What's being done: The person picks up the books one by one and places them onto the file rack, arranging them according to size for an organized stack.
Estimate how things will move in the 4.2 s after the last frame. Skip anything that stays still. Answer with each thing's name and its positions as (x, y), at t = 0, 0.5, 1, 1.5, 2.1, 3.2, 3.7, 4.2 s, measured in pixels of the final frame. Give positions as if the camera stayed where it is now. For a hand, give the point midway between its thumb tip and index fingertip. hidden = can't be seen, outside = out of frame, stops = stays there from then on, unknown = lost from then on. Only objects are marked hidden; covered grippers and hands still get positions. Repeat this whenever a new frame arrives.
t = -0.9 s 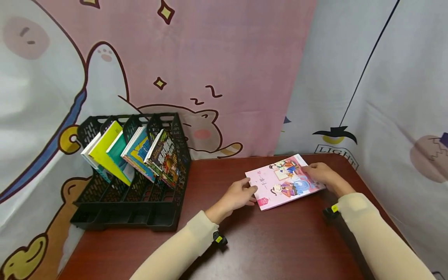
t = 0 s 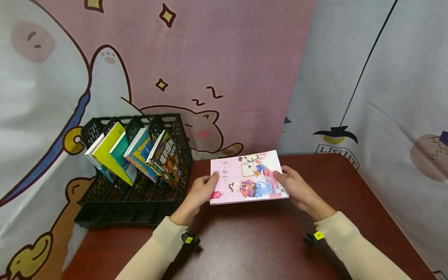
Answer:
pink illustrated storybook: (248, 178) (236, 187) (236, 203) (237, 207) (238, 186) (208, 193) (163, 191) (123, 196)
left hand: (221, 178) (211, 178) (219, 179) (224, 178) (211, 157) (202, 170) (153, 168) (111, 180)
right hand: (275, 173) (265, 183) (261, 184) (255, 197) (259, 183) (230, 199) (211, 209) (187, 196)

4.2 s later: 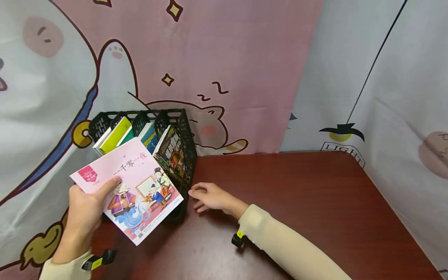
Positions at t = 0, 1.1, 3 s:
pink illustrated storybook: (130, 189) (44, 168) hidden
left hand: (118, 174) (25, 159) unknown
right hand: (192, 191) (183, 179) unknown

